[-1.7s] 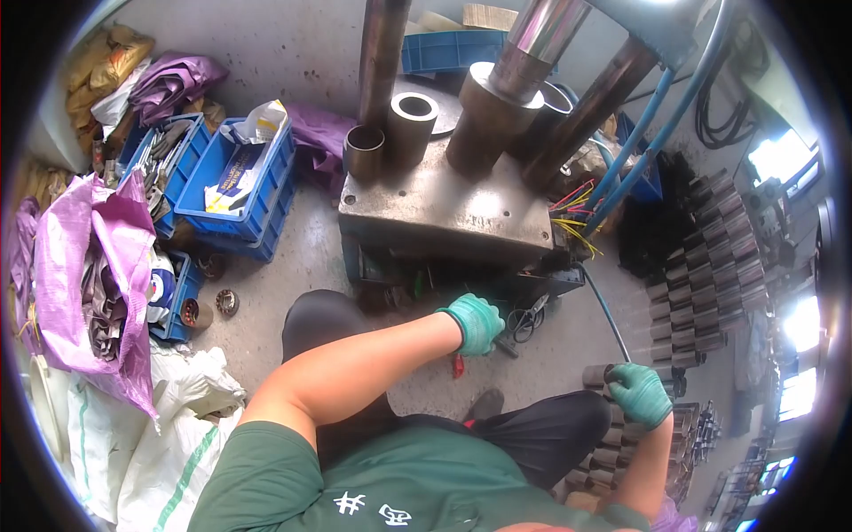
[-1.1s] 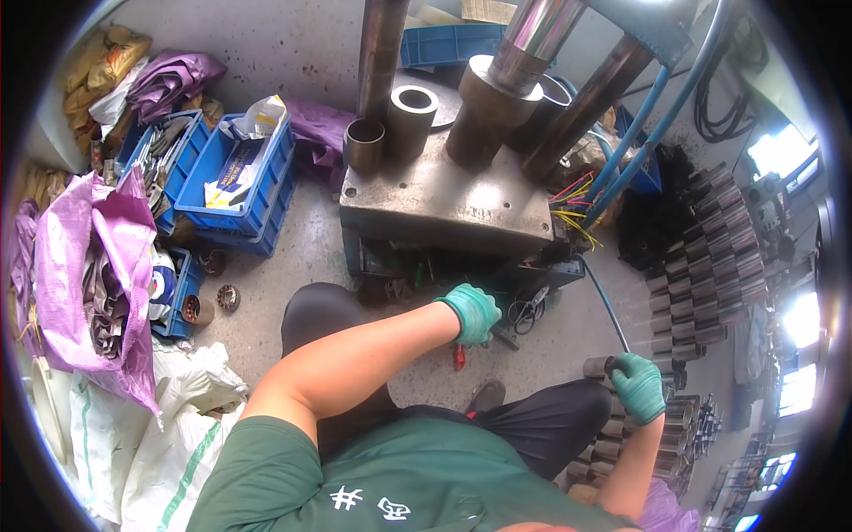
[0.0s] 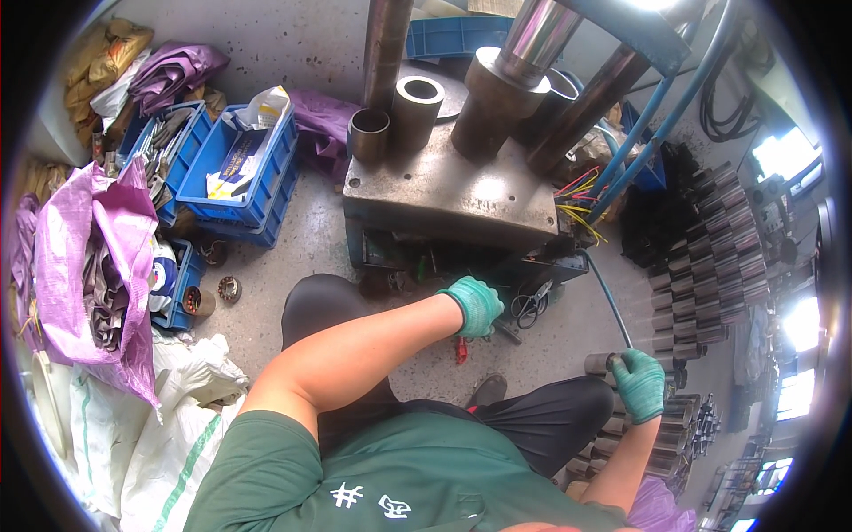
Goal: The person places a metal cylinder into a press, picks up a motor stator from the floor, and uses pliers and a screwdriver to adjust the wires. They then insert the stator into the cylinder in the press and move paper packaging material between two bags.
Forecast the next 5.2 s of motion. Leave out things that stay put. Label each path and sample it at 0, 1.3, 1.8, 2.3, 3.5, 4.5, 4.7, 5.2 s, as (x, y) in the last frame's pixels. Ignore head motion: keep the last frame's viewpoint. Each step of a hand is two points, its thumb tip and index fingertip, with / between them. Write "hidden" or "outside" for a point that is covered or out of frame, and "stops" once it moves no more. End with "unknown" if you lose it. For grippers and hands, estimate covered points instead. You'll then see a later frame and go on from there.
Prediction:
blue press lever with ball knob: (611, 302) (615, 297) (615, 295) (616, 293) (616, 294) (648, 239) (648, 239) (675, 248)
left hand: (486, 332)/(484, 314) (483, 333)/(483, 315) (484, 331)/(481, 316) (482, 332)/(480, 317) (481, 332)/(479, 317) (515, 260)/(520, 238) (530, 114)/(521, 78) (546, 59)/(509, 17)
right hand: (616, 360)/(622, 364) (632, 358)/(624, 348) (633, 360)/(624, 349) (637, 355)/(626, 345) (640, 354)/(628, 344) (698, 183)/(702, 170) (691, 175)/(710, 167) (688, 184)/(697, 187)

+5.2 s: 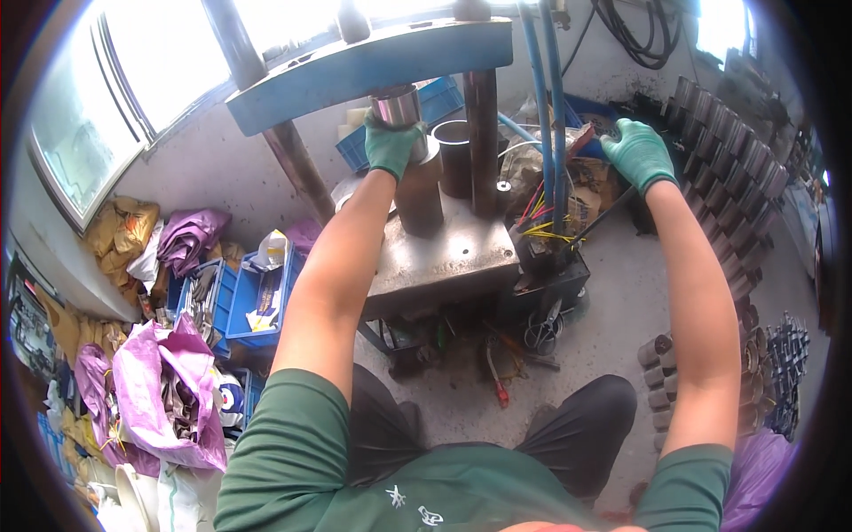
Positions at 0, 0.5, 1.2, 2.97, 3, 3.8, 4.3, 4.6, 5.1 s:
shiny steel cylinder housing: (395, 109) (381, 240) (388, 253) (342, 225) (341, 227) (403, 237) (417, 244) (461, 277) (601, 323)
blue press lever with ball knob: (606, 213) (623, 285) stops
left hand: (424, 125)/(382, 109) (388, 241)/(366, 221) (387, 246)/(395, 238) (357, 233)/(343, 214) (359, 233)/(342, 214) (426, 261)/(381, 218) (420, 259)/(381, 227) (457, 294)/(433, 249) (467, 344)/(474, 324)
right hand: (608, 137)/(623, 132) (643, 192)/(631, 171) (422, 301)/(418, 235) (416, 153)/(443, 123) (416, 152)/(444, 122) (407, 228)/(386, 207) (436, 255)/(423, 221) (473, 286)/(459, 262) (618, 335)/(612, 331)

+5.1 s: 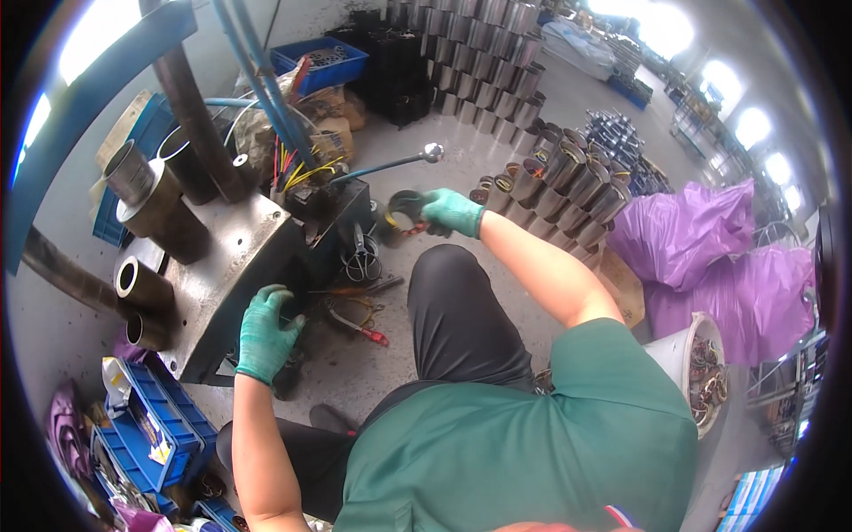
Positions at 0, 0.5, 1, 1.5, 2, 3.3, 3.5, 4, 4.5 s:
shiny steel cylinder housing: (402, 217) (568, 168) (613, 150) (618, 158) stops
motor stator with lead wires: hidden hidden hidden hidden hidden (577, 319) (574, 318) (522, 315) (504, 324)
left hand: (299, 322)/(289, 300) (327, 370)/(322, 360) (310, 366)/(305, 356) (308, 372)/(305, 361) (299, 372)/(297, 365) (289, 389)/(283, 383) (291, 390)/(284, 384) (300, 379)/(293, 371) (297, 343)/(295, 332)
right hand: (425, 215)/(417, 216) (580, 187)/(577, 185) (622, 142)/(618, 143) (627, 168)/(618, 169) (565, 358)/(567, 353) (567, 321)/(590, 316) (565, 318)/(586, 315) (519, 323)/(523, 304) (506, 334)/(509, 317)

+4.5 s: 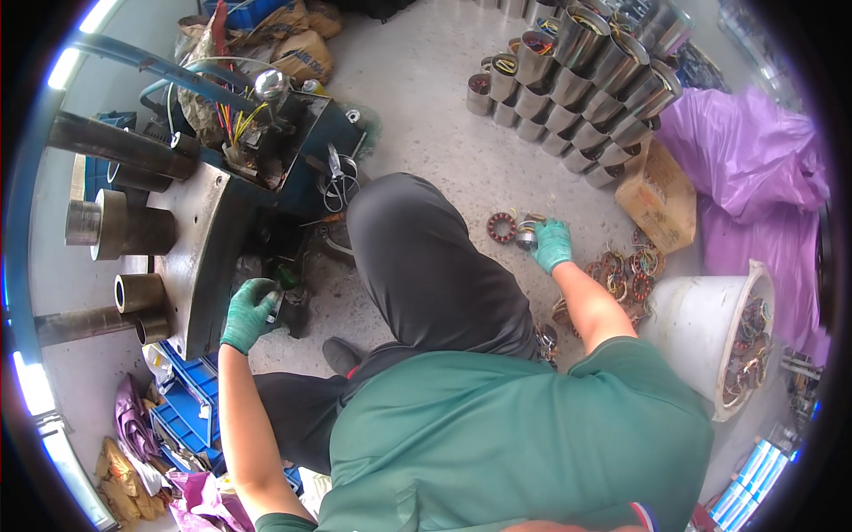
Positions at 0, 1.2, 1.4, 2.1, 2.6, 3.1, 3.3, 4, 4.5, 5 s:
motor stator with lead wires: (530, 234) (219, 236) (208, 250) (235, 246) (251, 258) (223, 281) (223, 304) (253, 300) (262, 294) (261, 295)
large scissors: (338, 180) (338, 180) (338, 180) (338, 180) (338, 180) (374, 146) (343, 185) (256, 288) (259, 292) (269, 288)
left hand: (279, 297)/(277, 285) (233, 263)/(220, 242) (219, 276)/(191, 263) (260, 267)/(231, 251) (201, 278)/(203, 261) (204, 277)/(202, 270) (209, 291)/(209, 283) (238, 280)/(240, 270) (250, 281)/(252, 269) (242, 280)/(245, 271)
right hand: (533, 246)/(536, 226) (232, 225)/(225, 208) (212, 211)/(217, 237) (229, 217)/(226, 227) (266, 220)/(268, 226) (372, 170)/(378, 170) (336, 190)/(341, 196) (266, 292)/(275, 287) (269, 299)/(280, 294) (281, 297)/(281, 285)

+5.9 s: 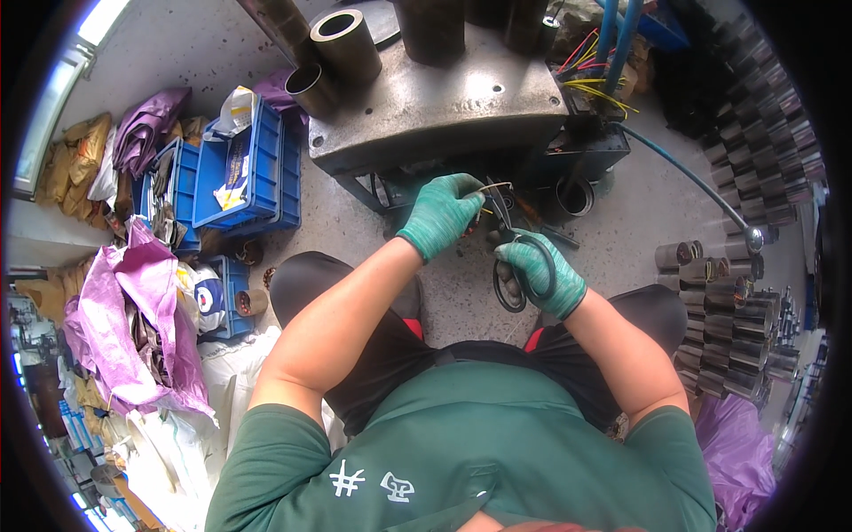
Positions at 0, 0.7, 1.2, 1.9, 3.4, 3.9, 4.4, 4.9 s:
motor stator with lead wires: (467, 218) (465, 221) (465, 220) (466, 221) (498, 186) (507, 183) (506, 163) outside
large scissors: (511, 242) (512, 231) (514, 232) (518, 237) (575, 199) stops
left hand: (483, 199)/(481, 192) (473, 203)/(478, 187) (473, 205)/(479, 189) (477, 210)/(485, 199) (460, 175)/(476, 161) (505, 199)/(517, 175) (520, 213)/(476, 107) outside
right hand: (501, 249)/(489, 236) (498, 245)/(494, 228) (502, 238)/(494, 235) (508, 243)/(497, 239) (522, 173)/(497, 160) (520, 177)/(504, 167) (551, 156)/(514, 135) (538, 155)/(449, 163)

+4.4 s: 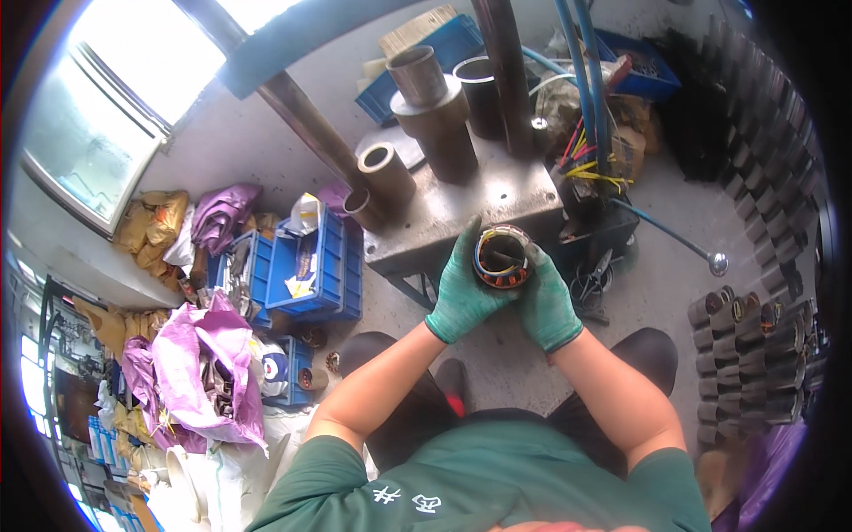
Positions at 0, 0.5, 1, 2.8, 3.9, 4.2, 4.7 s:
motor stator with lead wires: (502, 258) (378, 55) (402, 54) (399, 54) (415, 52) (412, 51) (423, 47)
left hand: (519, 296)/(476, 218) (402, 68)/(359, 46) (412, 55)/(390, 49) (369, 62)/(350, 50) (406, 416)/(398, 409) (414, 416)/(406, 410) (422, 420)/(414, 413)
right hand: (531, 247)/(505, 236) (513, 250)/(461, 263) (479, 294)/(453, 302) (478, 337)/(470, 327) (428, 51)/(431, 20) (432, 49)/(425, 35) (438, 49)/(432, 22)

